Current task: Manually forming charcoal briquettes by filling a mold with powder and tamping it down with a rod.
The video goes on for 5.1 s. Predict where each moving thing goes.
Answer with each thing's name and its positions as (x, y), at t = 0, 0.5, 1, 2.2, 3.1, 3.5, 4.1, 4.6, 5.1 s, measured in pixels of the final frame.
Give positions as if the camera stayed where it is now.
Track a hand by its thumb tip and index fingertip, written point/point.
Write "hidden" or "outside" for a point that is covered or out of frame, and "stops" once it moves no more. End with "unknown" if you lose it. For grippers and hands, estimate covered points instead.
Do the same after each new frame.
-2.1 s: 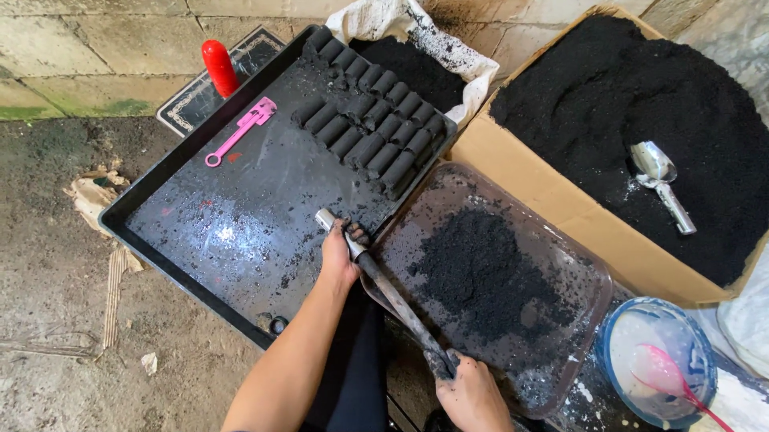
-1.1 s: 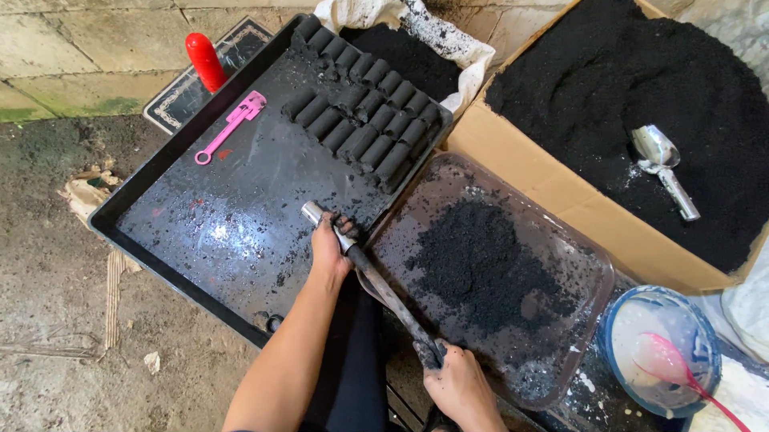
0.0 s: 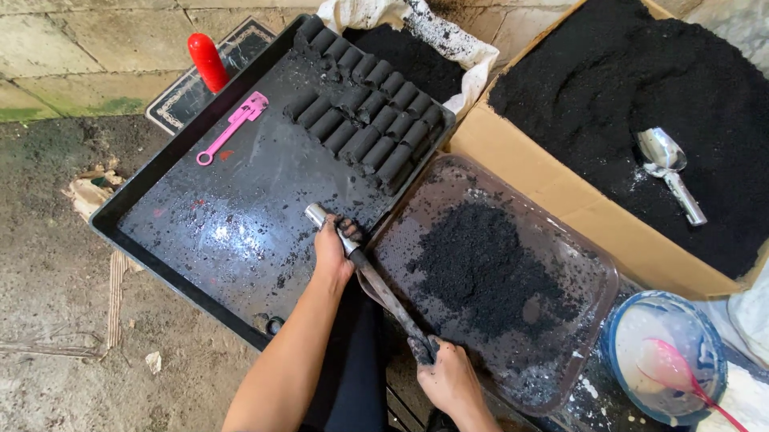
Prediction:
shiny metal tube mold: (333, 229) (336, 233) (352, 241) (494, 245) (536, 325) (535, 356) stops
long dark tamping rod: (390, 300) (387, 299) (389, 296) (509, 346) (602, 332) (602, 331) (587, 328) stops
left hand: (338, 215)/(335, 219) (342, 221)/(340, 223) (360, 228)/(357, 233) (521, 240)/(522, 243) (582, 347)/(555, 317) (565, 378)/(547, 341) (537, 369)/(557, 360) (543, 361)/(565, 345) (540, 317)/(554, 299)
right hand: (430, 367)/(433, 368) (411, 355)/(419, 349) (405, 331)/(405, 327) (526, 426)/(518, 410) (597, 384)/(591, 390) (603, 385)/(606, 394) (587, 390)/(609, 385) (572, 393)/(608, 378) (546, 387)/(583, 374)

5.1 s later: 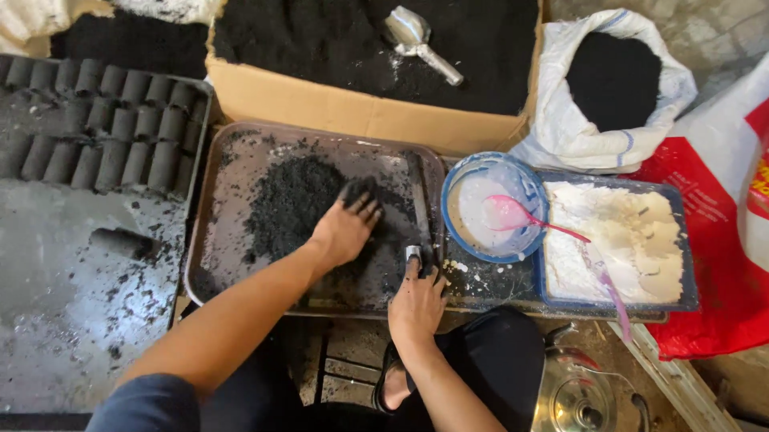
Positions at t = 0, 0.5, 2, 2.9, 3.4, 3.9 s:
pile of damp charcoal mixture: (300, 210) (304, 204) (291, 196) (286, 211) (282, 199) (292, 209)
left hand: (369, 237)/(377, 214) (306, 257)/(249, 215) (285, 255)/(289, 203) (263, 207)/(285, 193) (286, 242)/(286, 163) (268, 212)/(291, 175)
right hand: (397, 294)/(423, 265) (369, 225)/(394, 209) (327, 252)/(316, 222) (319, 212)/(300, 193) (319, 215)/(302, 167) (330, 217)/(308, 188)

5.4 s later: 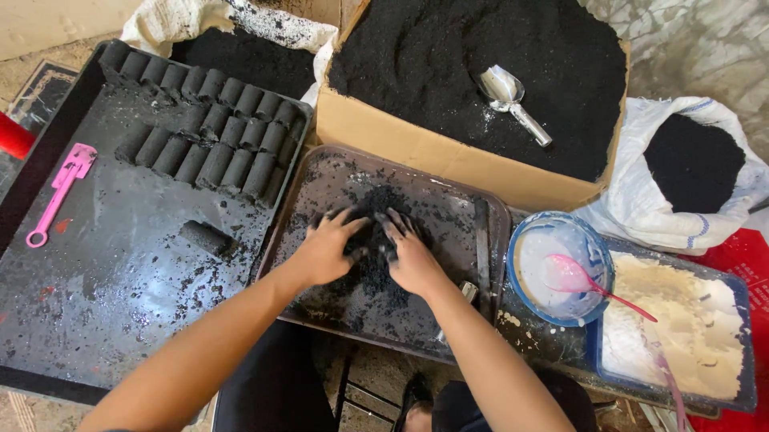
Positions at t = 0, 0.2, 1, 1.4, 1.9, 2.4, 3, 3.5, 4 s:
pile of damp charcoal mixture: (375, 240) (379, 235) (379, 224) (385, 236) (377, 238) (377, 240) (381, 243) (374, 247) (373, 247)
left hand: (362, 255)/(369, 221) (377, 280)/(340, 209) (377, 256)/(337, 223) (367, 192)/(349, 171) (383, 183)/(376, 168) (366, 268)/(370, 211) (349, 217)/(375, 197) (352, 229)/(373, 205) (349, 227)/(362, 212)
right hand: (392, 255)/(381, 219) (398, 254)/(420, 241) (387, 263)/(405, 246) (438, 214)/(448, 210) (380, 197)/(379, 193) (393, 254)/(386, 219) (406, 226)/(394, 203) (396, 238)/(396, 203) (403, 240)/(397, 218)

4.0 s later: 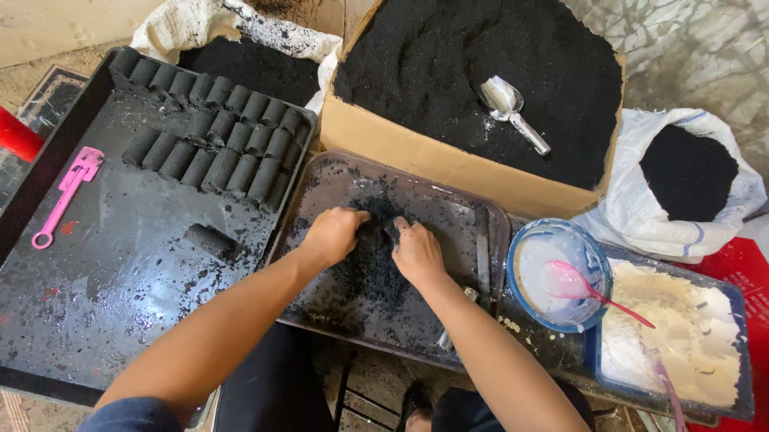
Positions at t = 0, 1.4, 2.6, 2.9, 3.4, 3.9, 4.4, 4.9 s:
left hand: (351, 232)/(364, 218) (387, 206)/(381, 192) (361, 236)/(382, 201) (374, 271)/(353, 206) (377, 297)/(379, 216) (357, 248)/(379, 216) (358, 243)/(378, 214) (389, 291)/(365, 223)
right hand: (404, 245)/(398, 224) (375, 216)/(379, 202) (399, 257)/(393, 217) (408, 252)/(427, 236) (385, 273)/(390, 223) (402, 250)/(392, 224) (414, 249)/(408, 217) (382, 282)/(402, 234)

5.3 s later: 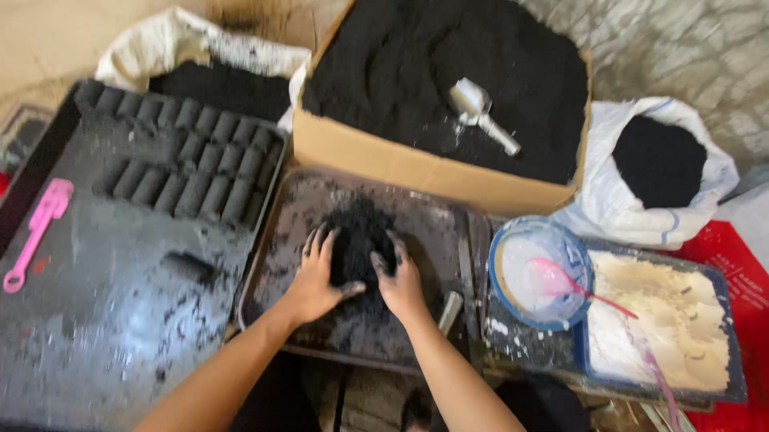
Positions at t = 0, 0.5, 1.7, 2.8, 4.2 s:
pile of damp charcoal mixture: (359, 246) (357, 262) (354, 254) stops
left hand: (367, 286)/(337, 230) (353, 207)/(345, 194) (342, 349)/(332, 261) (336, 327)/(318, 252) (365, 312)/(328, 271)
right hand: (368, 251)/(386, 233) (364, 206)/(366, 198) (387, 334)/(389, 269) (375, 304)/(401, 289) (376, 292)/(390, 269)

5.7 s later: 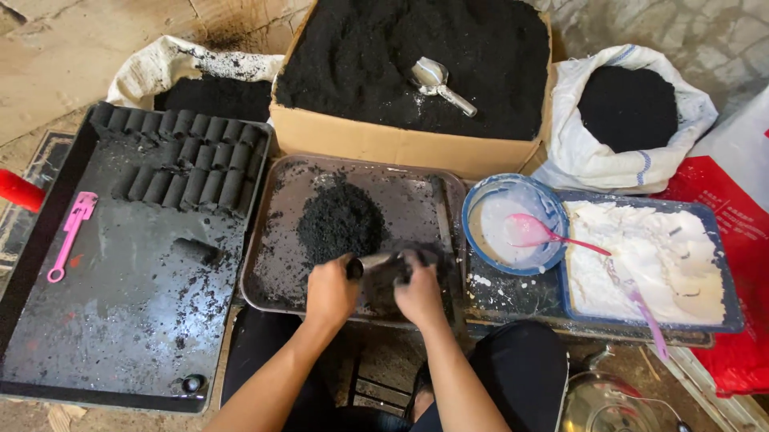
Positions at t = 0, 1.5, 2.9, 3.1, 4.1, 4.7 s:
shiny metal tube mold: (377, 260) (421, 238) stops
left hand: (354, 278)/(355, 264) (364, 258)/(366, 209) (325, 253)/(345, 226) (326, 236)/(340, 228) (352, 254)/(357, 214) (346, 240)/(350, 224)
right hand: (393, 281)/(402, 260) (416, 253)/(421, 243) stops

